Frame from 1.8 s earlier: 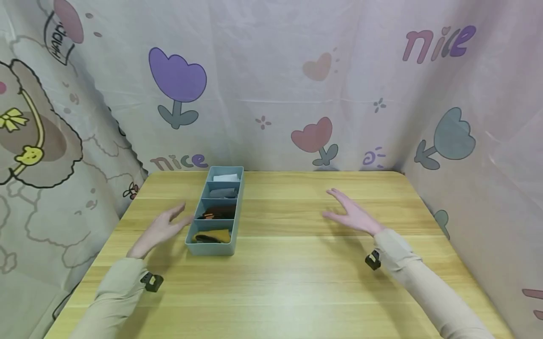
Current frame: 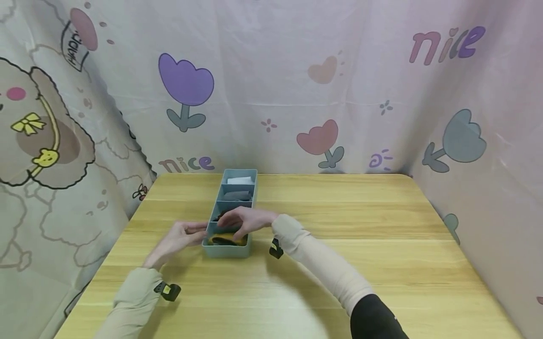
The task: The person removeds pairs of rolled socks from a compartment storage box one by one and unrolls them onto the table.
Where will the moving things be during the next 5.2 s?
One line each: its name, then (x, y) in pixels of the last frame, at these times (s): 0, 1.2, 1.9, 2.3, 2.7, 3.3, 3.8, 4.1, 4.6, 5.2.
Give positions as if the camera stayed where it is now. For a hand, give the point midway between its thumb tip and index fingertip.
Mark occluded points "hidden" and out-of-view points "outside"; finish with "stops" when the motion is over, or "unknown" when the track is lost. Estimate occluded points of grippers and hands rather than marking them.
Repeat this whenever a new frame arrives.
mustard yellow sock with striped cuff: (227, 239) (228, 239) (229, 238) (228, 236) (232, 233) (264, 227) (285, 228) stops
left hand: (201, 231) (201, 229) (202, 230) (202, 231) (202, 232) (193, 233) (190, 234) (189, 231) (257, 234) (276, 230)
right hand: (218, 235) (216, 245) (215, 246) (213, 244) (218, 234) (252, 222) (275, 226) (277, 225) (278, 224) (282, 226)

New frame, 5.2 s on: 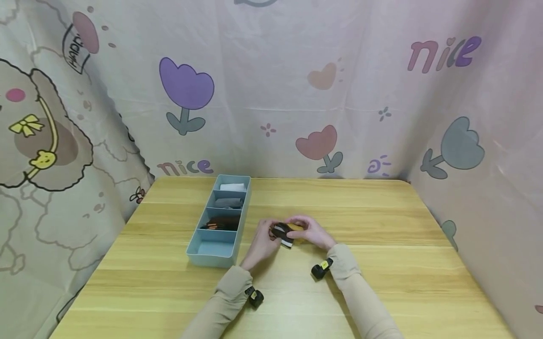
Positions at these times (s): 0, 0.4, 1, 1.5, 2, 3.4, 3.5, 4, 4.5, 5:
left hand: (274, 234) (276, 235) (275, 227) (275, 228) (277, 235) (275, 241) (275, 241) (276, 241) stops
right hand: (281, 231) (285, 229) (290, 228) (291, 228) (293, 226) (292, 217) (292, 216) (289, 215) (288, 220) (287, 211)

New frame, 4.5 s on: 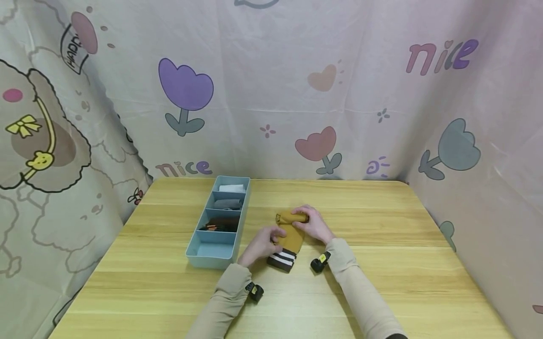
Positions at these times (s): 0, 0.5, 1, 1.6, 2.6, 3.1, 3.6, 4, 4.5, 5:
right hand: (288, 221) (287, 212) (284, 213) (286, 207) (286, 202) (285, 199) (290, 193) (285, 196) (285, 199) (284, 201)

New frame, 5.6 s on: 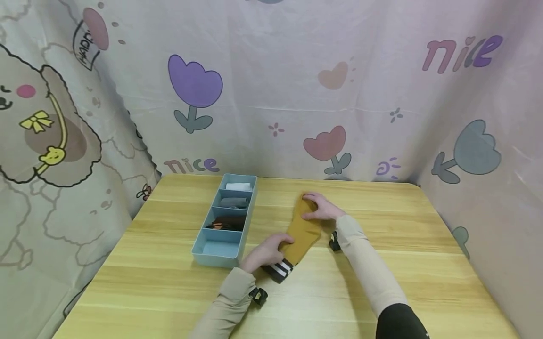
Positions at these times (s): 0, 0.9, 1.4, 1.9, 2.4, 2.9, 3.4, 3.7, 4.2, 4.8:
mustard yellow sock with striped cuff: (301, 234) (298, 236) (299, 234) (301, 233) (301, 231) (300, 230) (298, 226) (297, 225) (294, 223) (287, 223)
left hand: (284, 252) (276, 246) (280, 238) (285, 237) (278, 228) (279, 220) (279, 214) (274, 208) (272, 206) (269, 204)
right hand: (298, 208) (312, 219) (319, 224) (323, 228) (326, 231) (326, 232) (325, 237) (321, 240) (318, 238) (301, 246)

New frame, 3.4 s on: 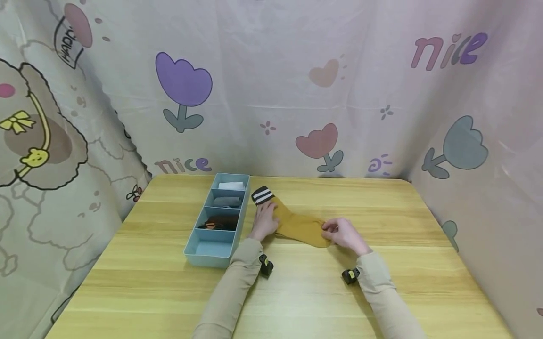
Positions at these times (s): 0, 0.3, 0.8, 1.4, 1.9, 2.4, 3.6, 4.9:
mustard yellow sock with striped cuff: (292, 224) (290, 224) (288, 221) (281, 222) (279, 222) (279, 222) (284, 216) (303, 202)
left hand: (272, 213) (268, 207) (265, 205) (262, 203) (261, 201) (262, 201) (262, 193) (282, 180)
right hand: (318, 235) (314, 238) (312, 236) (295, 244) (291, 241) (293, 240) (299, 230) (325, 216)

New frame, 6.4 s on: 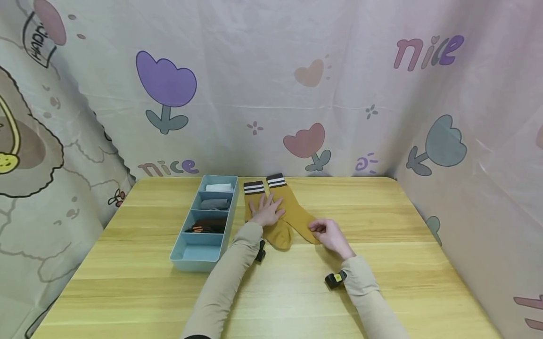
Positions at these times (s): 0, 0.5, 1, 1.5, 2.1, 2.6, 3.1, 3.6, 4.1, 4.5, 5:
right hand: (308, 233) (309, 231) (310, 230) (309, 230) (307, 229) (304, 230) (300, 229) (299, 228) (289, 233) (284, 234) (272, 233)

